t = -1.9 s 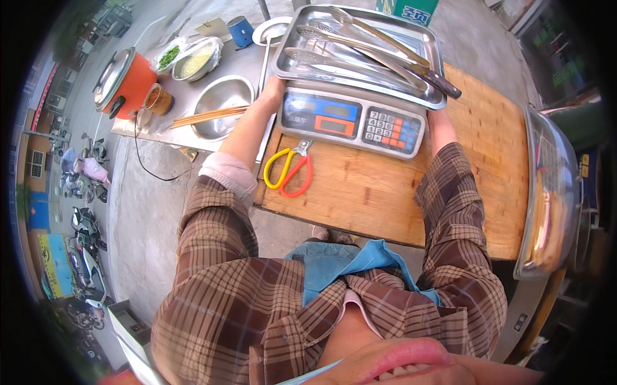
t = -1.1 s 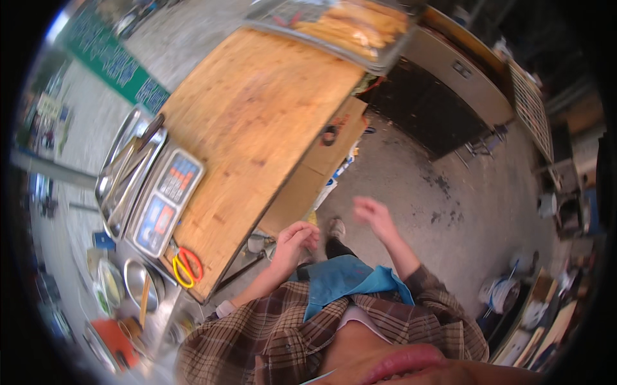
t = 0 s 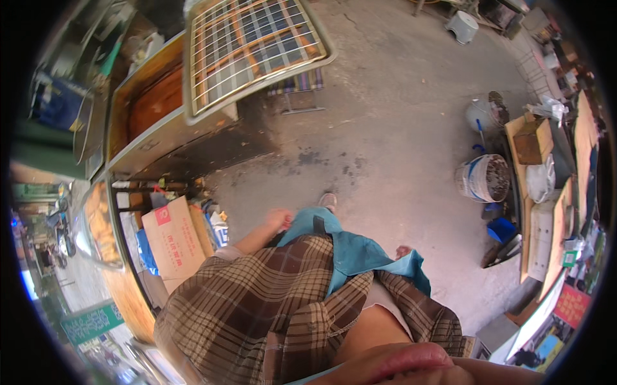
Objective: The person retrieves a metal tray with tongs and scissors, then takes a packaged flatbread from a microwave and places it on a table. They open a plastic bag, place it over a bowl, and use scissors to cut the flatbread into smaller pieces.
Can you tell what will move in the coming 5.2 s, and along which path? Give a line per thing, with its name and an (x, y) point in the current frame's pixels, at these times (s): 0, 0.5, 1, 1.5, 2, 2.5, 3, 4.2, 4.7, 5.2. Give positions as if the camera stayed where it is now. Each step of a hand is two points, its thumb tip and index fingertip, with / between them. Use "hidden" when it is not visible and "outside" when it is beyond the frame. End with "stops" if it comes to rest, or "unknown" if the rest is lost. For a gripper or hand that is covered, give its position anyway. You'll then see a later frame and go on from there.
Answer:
left hand: (289, 215)/(290, 220) (287, 173)/(286, 177) (318, 91)/(319, 96) (296, 51)/(298, 55) (305, 9)/(307, 13) outside outside outside outside outside
right hand: (397, 249)/(396, 248) (410, 206)/(411, 207) (432, 87)/(429, 88) (418, 62)/(420, 66) (395, 9)/(394, 10) outside outside outside outside outside

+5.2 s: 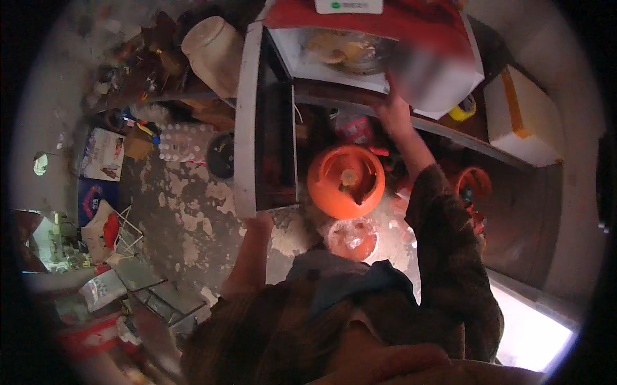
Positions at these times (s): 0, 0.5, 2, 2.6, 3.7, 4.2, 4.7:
white microwave door: (268, 120) (247, 127) (247, 127) (247, 127) (247, 127) (247, 127) hidden
flatbread in clear plastic bag: (342, 50) (330, 56) (329, 80) (354, 178) (419, 304) (445, 325) (404, 327)
metal-framed translucent door: (530, 318) (530, 318) (530, 318) (530, 318) (530, 318) (528, 259) hidden
left hand: (257, 197)/(249, 188) (273, 217)/(271, 213) (312, 84)/(317, 78) (333, 180)/(340, 171) (395, 197)/(402, 190) (438, 273)/(463, 261) (445, 202)/(450, 195)
right hand: (375, 99)/(388, 75) (335, 69)/(333, 45) (346, 72)/(345, 56) (366, 199)/(365, 183) (398, 309)/(405, 295) (426, 329)/(431, 315) (386, 333)/(390, 320)

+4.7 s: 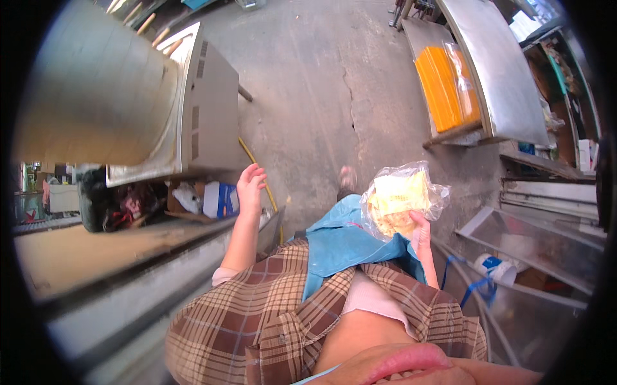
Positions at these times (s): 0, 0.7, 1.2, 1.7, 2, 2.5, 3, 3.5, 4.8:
flatbread in clear plastic bag: (400, 200) (374, 52) outside outside outside outside outside outside hidden
left hand: (259, 179)/(256, 168) (249, 157)/(248, 157) outside outside outside outside outside outside outside
right hand: (413, 214)/(402, 203) (383, 52)/(377, 52) outside outside outside outside outside outside outside

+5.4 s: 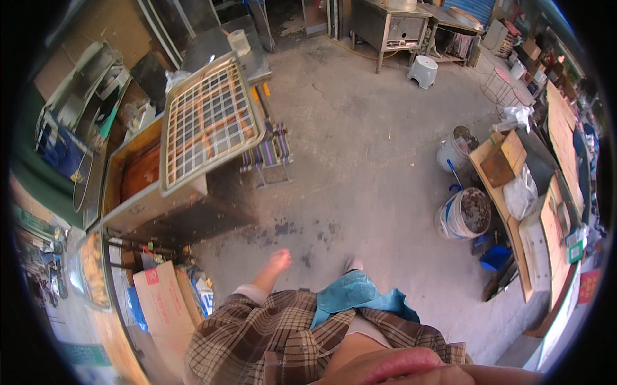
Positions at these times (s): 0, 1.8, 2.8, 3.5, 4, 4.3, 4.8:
metal-framed translucent door: (314, 14) (314, 14) outside outside outside outside outside
bunch of white plastic bags on wire hook: hidden outside outside outside (326, 1) outside outside
left hand: (286, 257)/(287, 256) (278, 63)/(279, 66) (275, 6)/(276, 9) outside outside outside outside
right hand: (371, 284)/(369, 288) (355, 56)/(354, 57) outside (317, 11)/(323, 13) (281, 12)/(283, 16) (281, 9)/(283, 11) outside

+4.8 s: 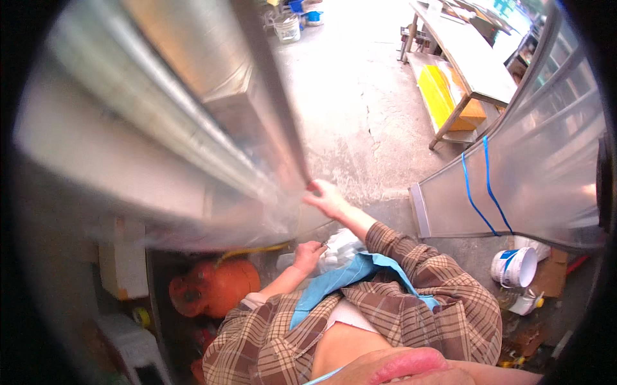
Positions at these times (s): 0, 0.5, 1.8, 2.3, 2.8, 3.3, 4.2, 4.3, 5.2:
bunch of white plastic bags on wire hook: (337, 250) (320, 229) (335, 135) (393, 100) (428, 37) (426, 19) (499, 39) (509, 48) (511, 49)
smaller bunch of white plastic bags on wire hook: hidden hidden hidden hidden hidden hidden (472, 11) (486, 19) (487, 21)
left hand: (325, 246)/(320, 246) (303, 211)/(305, 213) (327, 104)/(332, 110) (383, 71)/(386, 76) (429, 25)/(429, 30) (438, 13)/(438, 18) (482, 10)/(481, 13) (493, 19)/(492, 22) (482, 15)/(482, 18)
right hand: (307, 199)/(311, 189) (358, 190)/(356, 186) (364, 136)/(362, 127) (389, 86)/(393, 87) (433, 37)/(436, 39) (442, 29)/(443, 29) (514, 47)/(514, 46) (520, 53)/(520, 52) (520, 54)/(518, 53)

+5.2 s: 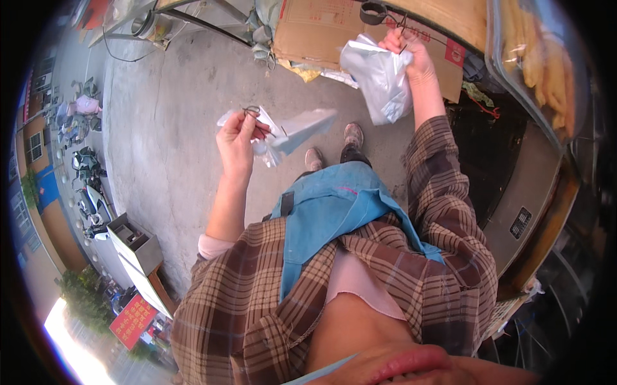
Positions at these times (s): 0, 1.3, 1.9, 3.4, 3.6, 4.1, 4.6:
bunch of white plastic bags on wire hook: (379, 79) (394, 96) hidden (432, 95) (416, 87) (407, 77) (447, 109)
smaller bunch of white plastic bags on wire hook: (280, 133) (352, 97) (371, 50) (385, 43) stops
left hand: (254, 108)/(261, 111) (360, 32)/(356, 35) outside/(384, 5) (425, 52)/(423, 51) (416, 50)/(415, 51) (417, 49)/(414, 51) (469, 84)/(466, 77)
right hand: (406, 39)/(399, 36) (358, 33)/(362, 33) (390, 29)/(390, 21) (427, 69)/(429, 65) (428, 62)/(429, 57) (430, 54)/(430, 48) (463, 91)/(460, 90)

